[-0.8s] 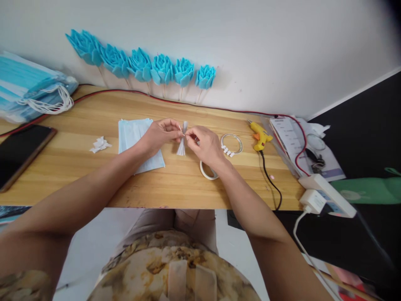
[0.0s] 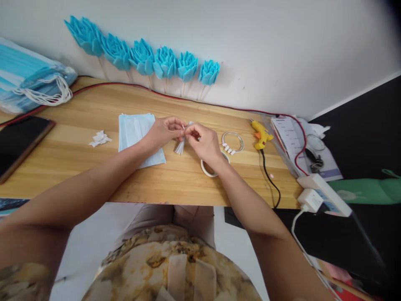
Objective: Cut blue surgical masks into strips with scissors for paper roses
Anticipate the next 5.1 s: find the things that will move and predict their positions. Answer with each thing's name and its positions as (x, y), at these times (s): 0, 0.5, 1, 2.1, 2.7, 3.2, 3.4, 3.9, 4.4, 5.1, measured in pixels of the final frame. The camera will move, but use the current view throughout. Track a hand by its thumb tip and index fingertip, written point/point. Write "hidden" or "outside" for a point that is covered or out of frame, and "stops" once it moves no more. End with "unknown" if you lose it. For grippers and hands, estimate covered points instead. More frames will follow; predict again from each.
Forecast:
bundle of white mask strips: (184, 137) (183, 139) (183, 140) (182, 139) (184, 138) (185, 139) (184, 138) (188, 134) (191, 128) (192, 127)
left hand: (189, 133)/(185, 128) (190, 134)/(184, 129) (185, 136)/(186, 129) (182, 135)/(185, 123) (183, 131)/(182, 133) (181, 134)/(180, 140) (180, 136)/(178, 141) (178, 138)/(177, 143) (190, 126)/(189, 136) (188, 134)/(183, 139)
right hand: (188, 135)/(185, 136) (185, 136)/(183, 137) (185, 135)/(183, 135) (187, 135)/(183, 137) (187, 132)/(189, 137) (187, 132)/(188, 137) (189, 132)/(188, 136) (193, 126)/(194, 131) (196, 119)/(197, 125) (187, 130)/(187, 125)

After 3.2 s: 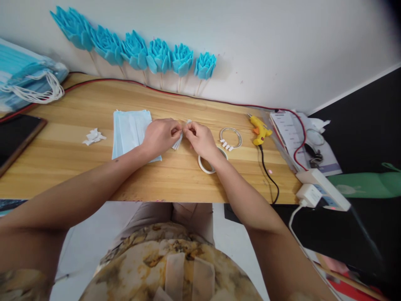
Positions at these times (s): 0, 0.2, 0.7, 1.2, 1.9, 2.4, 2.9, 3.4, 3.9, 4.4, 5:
bundle of white mask strips: (182, 135) (181, 135) (185, 131) (188, 124) (189, 123) (188, 125) (190, 128) (190, 131) (190, 127) (188, 127) (194, 126)
left hand: (178, 131)/(177, 137) (176, 132)/(175, 138) (175, 135)/(173, 140) (186, 122)/(186, 133) (185, 131)/(180, 136) (186, 136)/(185, 138) (189, 141)/(187, 142) (188, 141)/(188, 143) (190, 135)/(191, 136) (187, 116)/(189, 126) (190, 138)/(180, 146)
right hand: (184, 129)/(184, 134) (186, 128)/(185, 133) (190, 123)/(190, 128) (193, 114)/(194, 121) (183, 126)/(183, 121) (182, 126)/(183, 123) (200, 109)/(189, 127) (191, 116)/(191, 129) (185, 125)/(186, 125) (189, 120)/(194, 129) (190, 121)/(189, 127)

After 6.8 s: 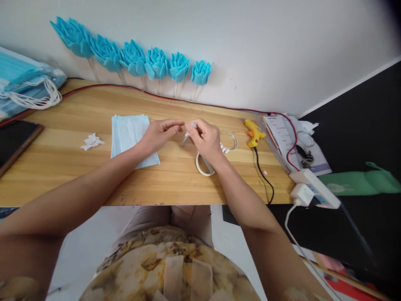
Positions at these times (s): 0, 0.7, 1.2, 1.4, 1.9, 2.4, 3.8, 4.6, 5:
bundle of white mask strips: (189, 132) (194, 129) (177, 120) (174, 127) (193, 123) (188, 131) (187, 126) (174, 109) (188, 112)
left hand: (183, 128)/(187, 127) (192, 138)/(184, 147) (176, 118)/(170, 119) (184, 126)/(178, 127) (189, 139)/(186, 143) (173, 109)/(179, 117) (185, 131)/(180, 141) (175, 118)/(178, 123) (164, 107)/(170, 108)
right hand: (189, 125)/(188, 130) (196, 119)/(194, 125) (189, 127)/(188, 113) (183, 132)/(178, 121) (191, 119)/(189, 120) (181, 128)/(184, 135) (189, 112)/(186, 119) (168, 84)/(170, 91) (188, 96)/(186, 105)

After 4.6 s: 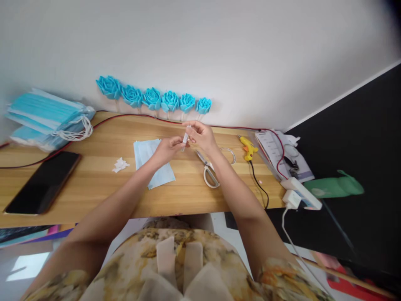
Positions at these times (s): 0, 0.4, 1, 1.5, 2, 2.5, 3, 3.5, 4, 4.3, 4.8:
bundle of white mask strips: (186, 138) (198, 141) (194, 148) (198, 147) (194, 146) (194, 147) (195, 149) (192, 145) (194, 147) (194, 147) (190, 148)
flat light blue mask sheets: (153, 162) (154, 164) (162, 167) stops
left hand: (186, 144)/(188, 146) (178, 137)/(181, 134) (169, 160)/(171, 157) (198, 153)/(196, 157) (186, 142)/(190, 139) (193, 153)/(191, 156) (192, 154)/(191, 157) (190, 150)/(189, 152) (194, 151)/(192, 157) (195, 151)/(194, 155) (196, 148)/(191, 150)
right hand: (185, 126)/(183, 125) (198, 132)/(195, 135) (193, 143)/(192, 145) (196, 145)/(192, 139) (192, 145)/(191, 146) (194, 143)/(191, 147) (197, 141)/(193, 148) (205, 137)/(201, 139) (197, 142)/(194, 141) (198, 141)/(194, 140) (194, 144)/(192, 143)

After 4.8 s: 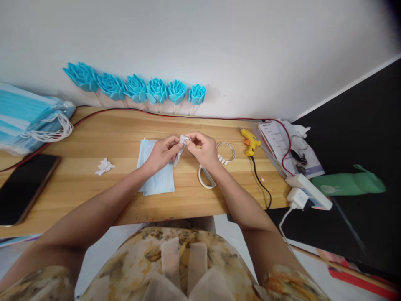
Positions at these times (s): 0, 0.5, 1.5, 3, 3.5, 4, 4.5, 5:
bundle of white mask strips: (181, 145) (181, 144) (182, 144) (187, 161) (188, 165) (186, 165) (190, 144) (187, 153)
small white scrap: hidden hidden hidden (177, 143) (105, 161) hidden hidden hidden
left hand: (187, 145)/(183, 147) (184, 145)/(179, 149) (183, 146)/(179, 148) (175, 148)/(170, 148) (106, 166)/(109, 167) (147, 168)/(149, 162) (194, 153)/(190, 155) (191, 159)/(188, 162)
right hand: (186, 141)/(183, 140) (187, 139)/(183, 139) (190, 135)/(186, 136) (185, 139)/(183, 139) (188, 135)/(185, 137) (188, 135)/(185, 138) (207, 123)/(192, 128) (183, 150)/(183, 149)

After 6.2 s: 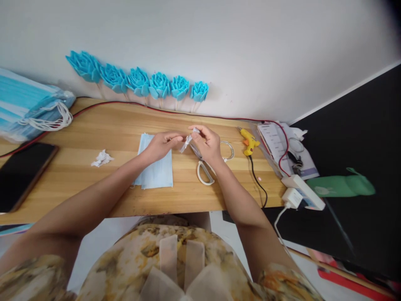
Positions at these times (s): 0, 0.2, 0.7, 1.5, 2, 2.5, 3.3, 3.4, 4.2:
left hand: (184, 139)/(187, 141) (183, 135)/(186, 135) (190, 148)/(187, 156) (184, 140)/(185, 143) (177, 135)/(180, 128) (176, 136)/(181, 129) (188, 148)/(187, 151) (188, 150)/(184, 155) (187, 151)/(184, 155)
right hand: (190, 133)/(186, 131) (184, 138)/(183, 141) (197, 128)/(188, 123) (190, 131)/(186, 136) (183, 136)/(184, 142) (183, 135)/(185, 141) (198, 124)/(191, 130) (196, 127)/(191, 131) (190, 137)/(188, 139)

